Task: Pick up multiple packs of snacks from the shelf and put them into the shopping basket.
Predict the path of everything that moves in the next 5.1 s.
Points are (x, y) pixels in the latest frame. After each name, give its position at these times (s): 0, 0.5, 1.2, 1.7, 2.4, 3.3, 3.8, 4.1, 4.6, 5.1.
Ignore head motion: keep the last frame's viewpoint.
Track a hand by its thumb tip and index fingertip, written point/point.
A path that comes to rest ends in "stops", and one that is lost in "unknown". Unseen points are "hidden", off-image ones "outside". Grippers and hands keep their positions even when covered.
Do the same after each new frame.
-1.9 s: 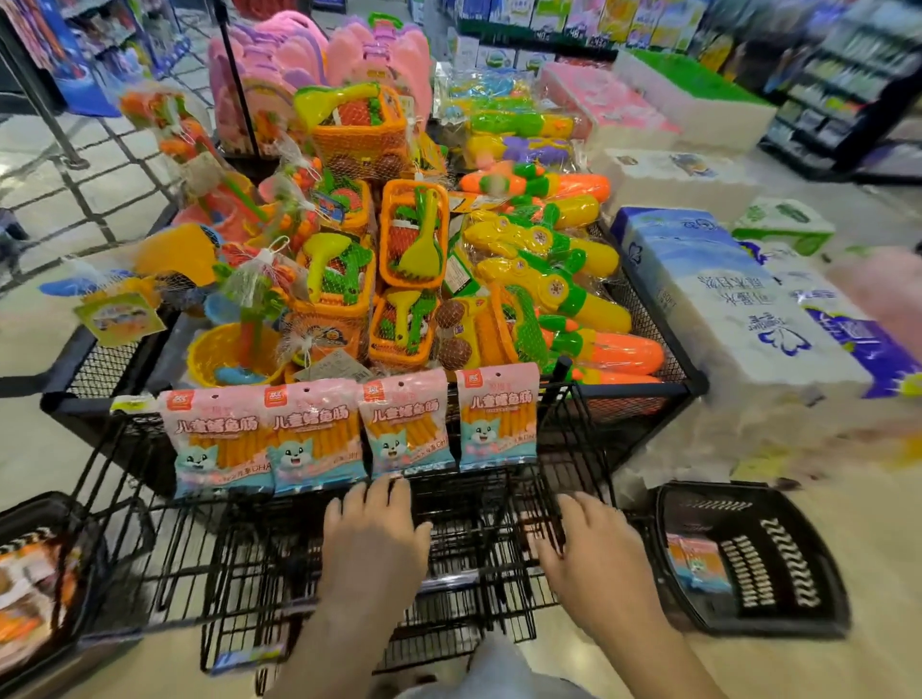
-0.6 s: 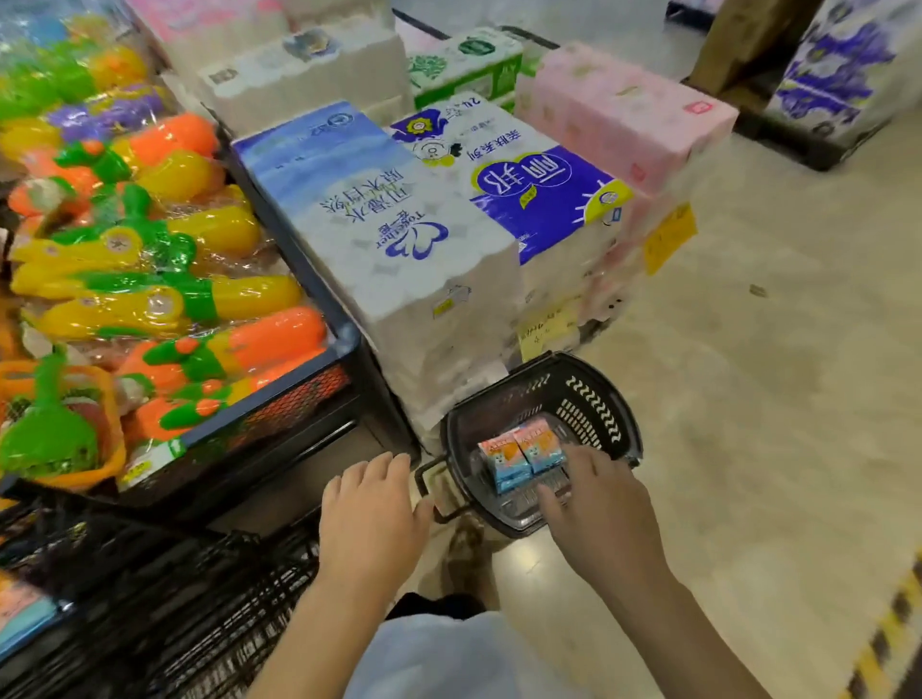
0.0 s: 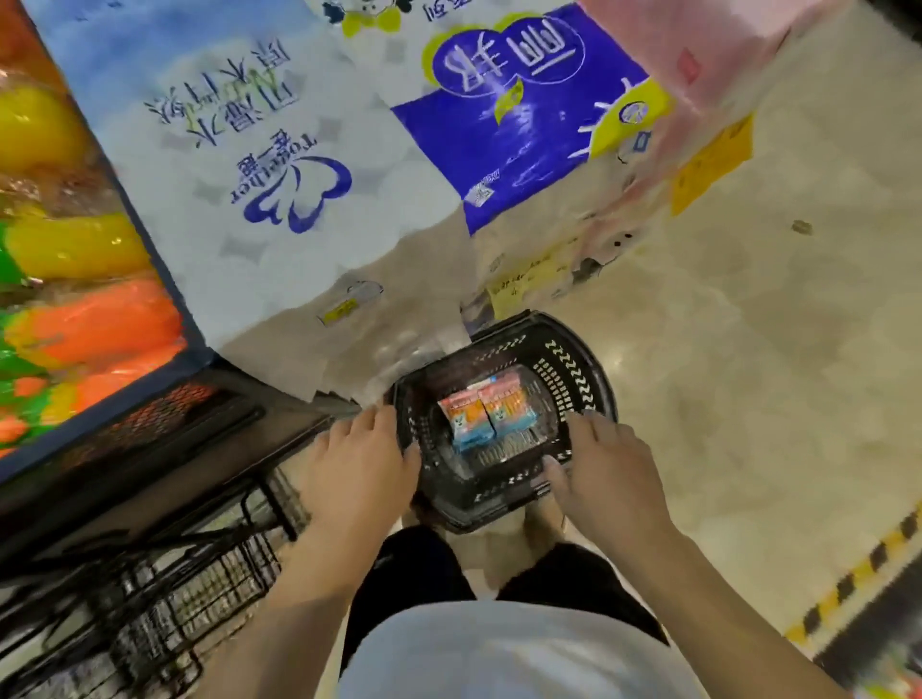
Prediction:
pink and blue cod sausage pack: (465, 418) (465, 418) (461, 420) (460, 421) (451, 388) outside hidden hidden hidden hidden
pink and blue cod sausage pack: (507, 404) (507, 404) (500, 407) (504, 408) (580, 376) outside outside hidden hidden hidden
left hand: (417, 442)/(389, 409) (479, 436)/(463, 426) (472, 421)/(444, 423) (469, 424)/(448, 425) (472, 408)/(456, 391) unknown
right hand: (546, 454)/(567, 412) (523, 411)/(532, 391) (501, 418)/(523, 398) (502, 414)/(507, 403) (580, 391)/(586, 371) (638, 33)/outside unknown

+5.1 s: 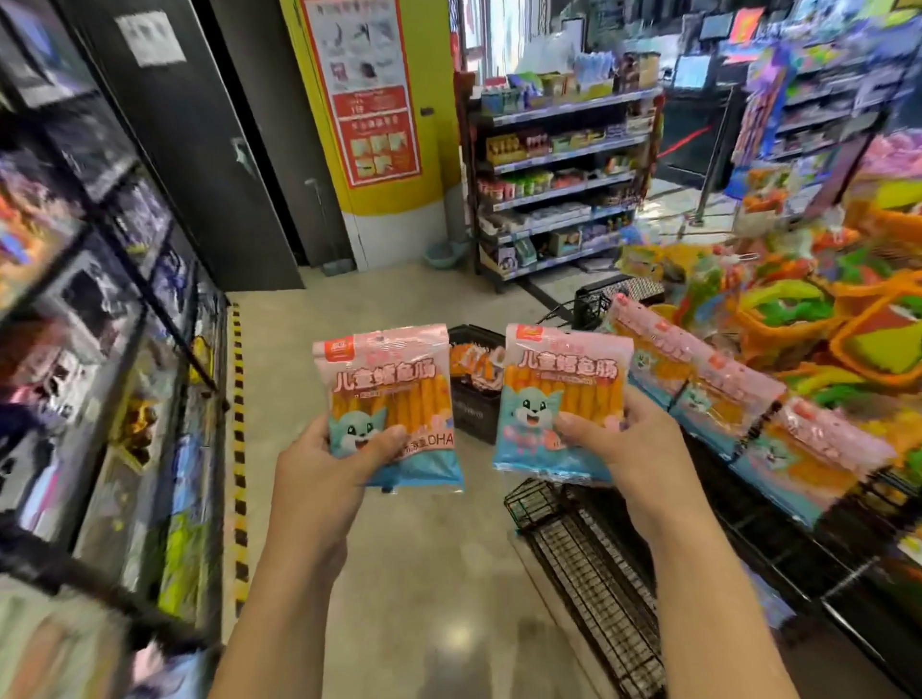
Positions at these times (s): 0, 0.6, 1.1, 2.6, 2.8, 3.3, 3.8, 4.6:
pink and blue cod sausage pack: (389, 408) (501, 307) (585, 321) (624, 374) (624, 374) (624, 374) (624, 374) hidden
pink and blue cod sausage pack: (562, 404) (604, 341) (685, 388) (679, 410) (679, 410) (679, 410) (679, 410) hidden
left hand: (403, 430)/(384, 410) (487, 291)/(482, 280) (569, 298)/(571, 282) (588, 331)/(594, 310) (561, 359)/(576, 342) (591, 403)/(619, 395) (685, 607)/(708, 595) outside
right hand: (555, 421)/(564, 394) (570, 314)/(583, 309) (646, 338)/(673, 345) (630, 367)/(670, 381) (603, 381)/(642, 396) (583, 465)/(625, 499) outside unknown

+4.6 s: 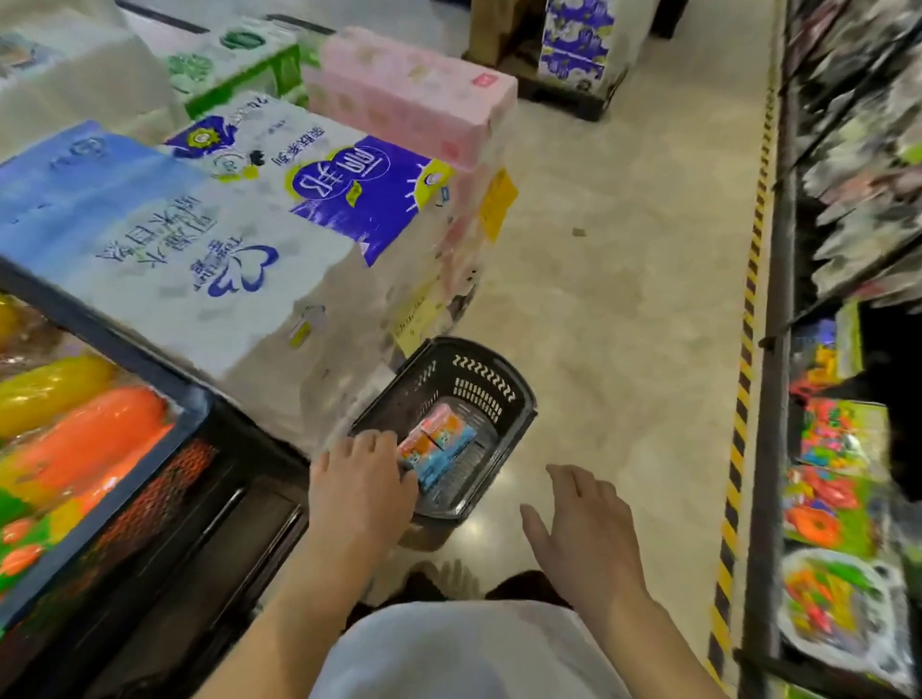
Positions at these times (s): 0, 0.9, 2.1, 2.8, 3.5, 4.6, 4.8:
pink and blue cod sausage pack: (422, 457) (422, 457) (423, 450) (390, 314) (203, 45) hidden hidden
pink and blue cod sausage pack: (448, 432) (448, 432) (458, 427) (471, 283) outside outside hidden
left hand: (416, 459)/(395, 426) (430, 408)/(411, 407) (430, 451)/(423, 453) (408, 320)/(393, 318) (266, 83)/(213, 58) unknown
right hand: (525, 498)/(547, 456) (457, 378)/(460, 360) (455, 431)/(462, 418) (469, 293)/(475, 275) (396, 32)/outside unknown

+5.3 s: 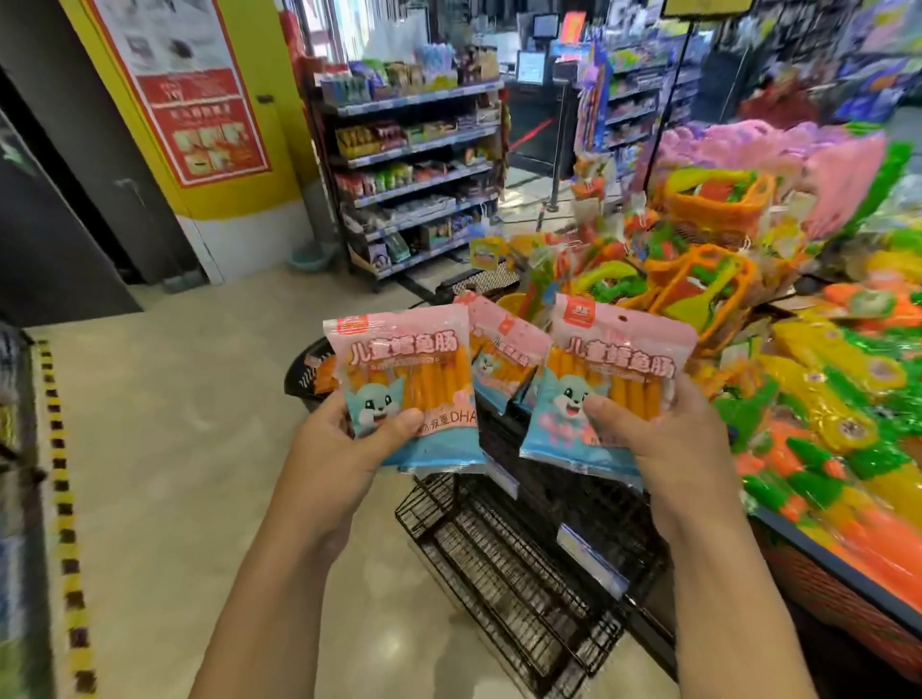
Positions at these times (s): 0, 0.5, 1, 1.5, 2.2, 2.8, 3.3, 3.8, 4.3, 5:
pink and blue cod sausage pack: (408, 389) (514, 322) (551, 383) (553, 390) (562, 383) stops
pink and blue cod sausage pack: (605, 391) (638, 362) (620, 431) (615, 433) (628, 432) stops
left hand: (419, 418)/(404, 385) (516, 342)/(510, 314) (541, 396)/(539, 371) (546, 411)/(536, 385) (527, 420)/(529, 392) (621, 580)/(637, 547) outside outside outside outside
right hand: (585, 405)/(615, 374) (626, 366)/(652, 354) (605, 444)/(630, 439) (602, 444)/(632, 449) (595, 475)/(641, 477) outside outside outside outside outside

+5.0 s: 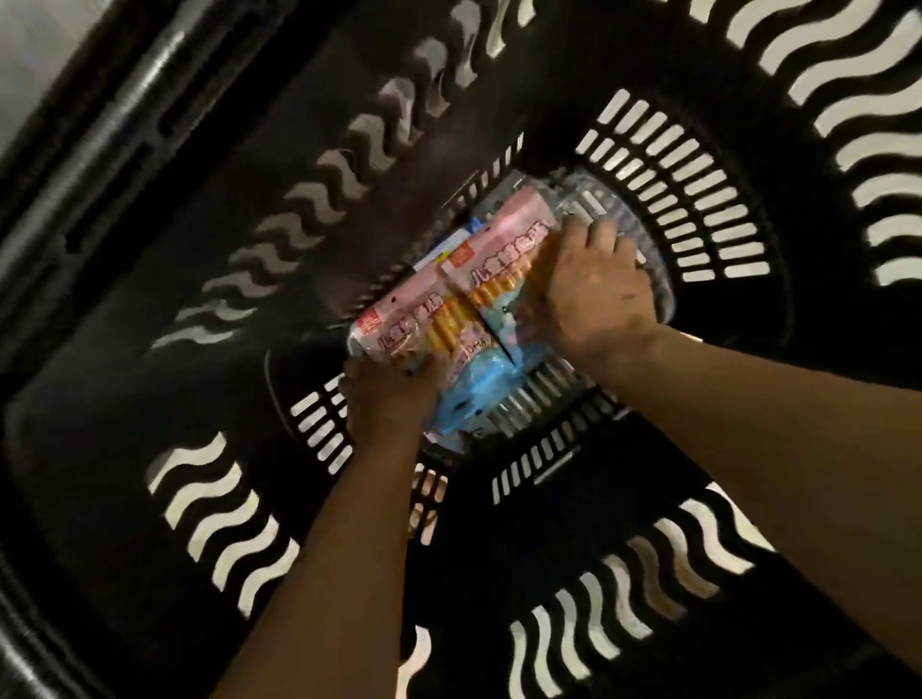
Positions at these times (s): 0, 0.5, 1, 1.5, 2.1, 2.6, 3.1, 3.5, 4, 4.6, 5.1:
pink and blue cod sausage pack: (511, 271) (553, 294) hidden hidden hidden hidden hidden hidden hidden hidden hidden
left hand: (449, 349)/(396, 362) (439, 364)/(426, 361) unknown
right hand: (519, 331)/(576, 227) (540, 323)/(553, 294) unknown

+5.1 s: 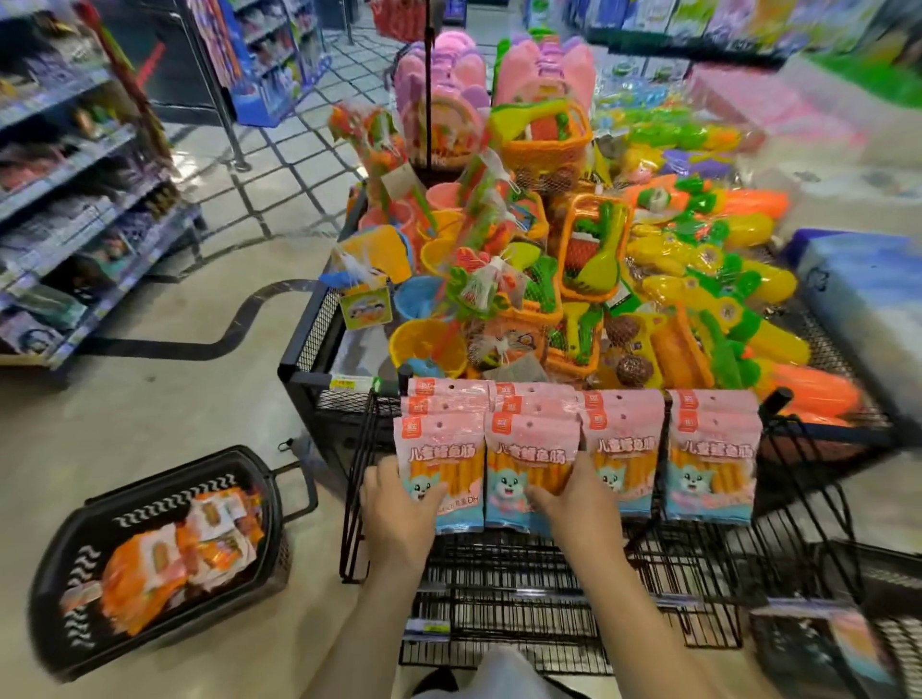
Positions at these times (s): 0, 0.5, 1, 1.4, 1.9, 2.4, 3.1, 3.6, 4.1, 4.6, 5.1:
pink and blue cod sausage pack: (818, 623) (818, 623) (818, 623) (818, 623) (818, 623) (818, 623) (818, 623) (818, 623) (804, 621) (866, 606) outside
pink and blue cod sausage pack: (860, 646) (860, 646) (860, 646) (860, 646) (860, 646) (860, 646) (860, 646) (860, 646) (844, 632) (917, 638) outside
left hand: (444, 484)/(411, 470) (434, 501)/(393, 464) (570, 580)/(542, 522) (841, 678)/(799, 595) outside outside outside (845, 645)/(814, 619) (816, 633)/(784, 617) (870, 620)/(860, 611) outside
right hand: (526, 488)/(555, 471) (527, 496)/(574, 458) (661, 617)/(696, 573) outside outside outside outside (876, 650)/(887, 641) (848, 654)/(874, 650) (914, 644)/(917, 642) outside

